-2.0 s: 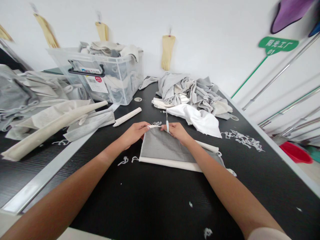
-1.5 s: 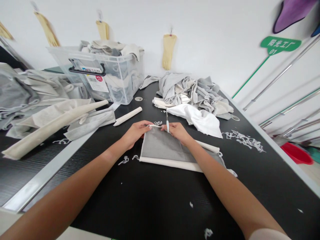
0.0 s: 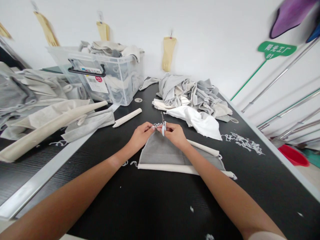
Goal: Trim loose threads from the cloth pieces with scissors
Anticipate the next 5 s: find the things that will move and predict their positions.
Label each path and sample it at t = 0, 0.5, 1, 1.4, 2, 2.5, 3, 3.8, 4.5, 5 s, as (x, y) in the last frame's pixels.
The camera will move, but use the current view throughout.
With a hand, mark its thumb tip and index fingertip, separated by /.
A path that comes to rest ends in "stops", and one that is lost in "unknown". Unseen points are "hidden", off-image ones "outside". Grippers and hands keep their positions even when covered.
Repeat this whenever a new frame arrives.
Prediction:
white-handled scissors: (163, 125) (165, 125) (162, 126) (165, 126) (165, 124) (164, 132) (164, 135) (163, 134) stops
right hand: (159, 129)/(159, 130) (159, 127)/(161, 132) (156, 131)/(157, 131) (158, 128)/(162, 134) (159, 126)/(160, 131) (163, 134)/(173, 138) (162, 138)/(174, 142) stops

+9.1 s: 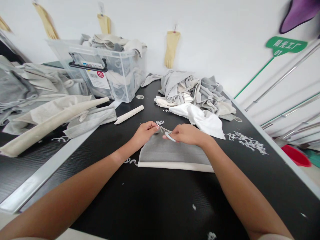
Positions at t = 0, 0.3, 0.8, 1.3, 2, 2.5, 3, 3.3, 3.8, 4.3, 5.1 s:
white-handled scissors: (167, 133) (168, 133) (166, 131) (169, 128) (171, 129) (171, 129) (171, 130) (171, 129) (166, 131) (166, 130) (159, 131)
long thin thread: hidden hidden hidden hidden hidden (142, 119) (137, 119) (134, 128) (131, 123) (140, 128) (141, 127)
left hand: (161, 127)/(159, 130) (160, 127)/(159, 130) (161, 127)/(160, 131) (158, 123)/(158, 127) (146, 116)/(149, 119) (137, 113)/(137, 115) (127, 109)/(125, 110) (127, 113)/(127, 116) (145, 136)/(142, 133) (137, 125)/(138, 127) (138, 125)/(139, 126)
right hand: (164, 136)/(180, 143) (166, 136)/(180, 141) (163, 132)/(178, 140) (165, 126)/(174, 136) (166, 128)/(175, 136) (166, 128)/(175, 137) (166, 129)/(175, 137) (166, 129)/(175, 137) (162, 133)/(173, 141) (162, 131)/(171, 140) (155, 132)/(164, 143)

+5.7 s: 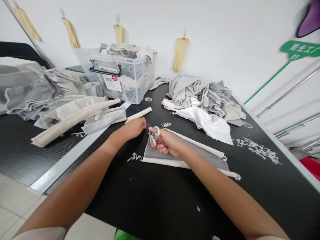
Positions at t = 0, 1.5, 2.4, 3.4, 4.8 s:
white-handled scissors: (153, 133) (153, 133) (200, 140) (245, 156) (241, 157)
left hand: (144, 127)/(145, 127) (145, 126)/(147, 127) (163, 136)/(166, 136) (210, 149)/(209, 148) (221, 149)/(220, 150)
right hand: (150, 128)/(153, 146) (149, 127)/(153, 141) (197, 135)/(195, 152) (250, 150)/(231, 157) (240, 150)/(227, 162)

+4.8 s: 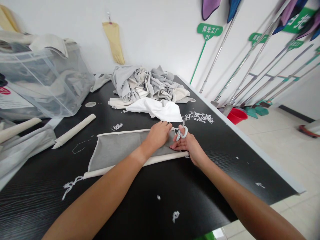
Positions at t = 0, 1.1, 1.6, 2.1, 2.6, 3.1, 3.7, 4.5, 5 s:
white-handled scissors: (182, 131) (179, 132) (185, 128) (186, 126) (181, 126) (182, 125) (183, 124) (181, 133) (180, 134)
left hand: (170, 131)/(170, 131) (172, 131)/(173, 132) (166, 124)/(168, 125) (170, 125)/(173, 124) (171, 127)/(173, 128) (173, 126)/(174, 128) (175, 128)/(176, 127) (169, 121)/(170, 124) (168, 119)/(169, 124)
right hand: (179, 126)/(174, 140) (178, 127)/(174, 143) (183, 123)/(178, 138) (182, 124)/(179, 135) (177, 129)/(175, 129) (179, 128)/(180, 131) (180, 127)/(180, 130) (177, 132)/(183, 143) (177, 132)/(182, 146)

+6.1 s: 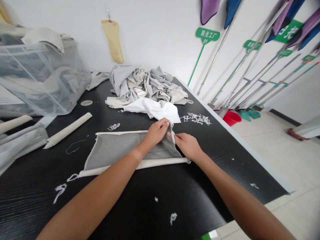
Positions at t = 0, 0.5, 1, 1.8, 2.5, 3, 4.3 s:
white-handled scissors: (173, 135) (174, 135) (172, 134) (172, 135) (171, 134) (181, 129) (180, 136)
right hand: (169, 134)/(179, 146) (170, 133)/(177, 146) (168, 133)/(177, 146) (168, 133)/(176, 146) (169, 133)/(179, 145) (179, 127)/(184, 140) (177, 132)/(180, 148)

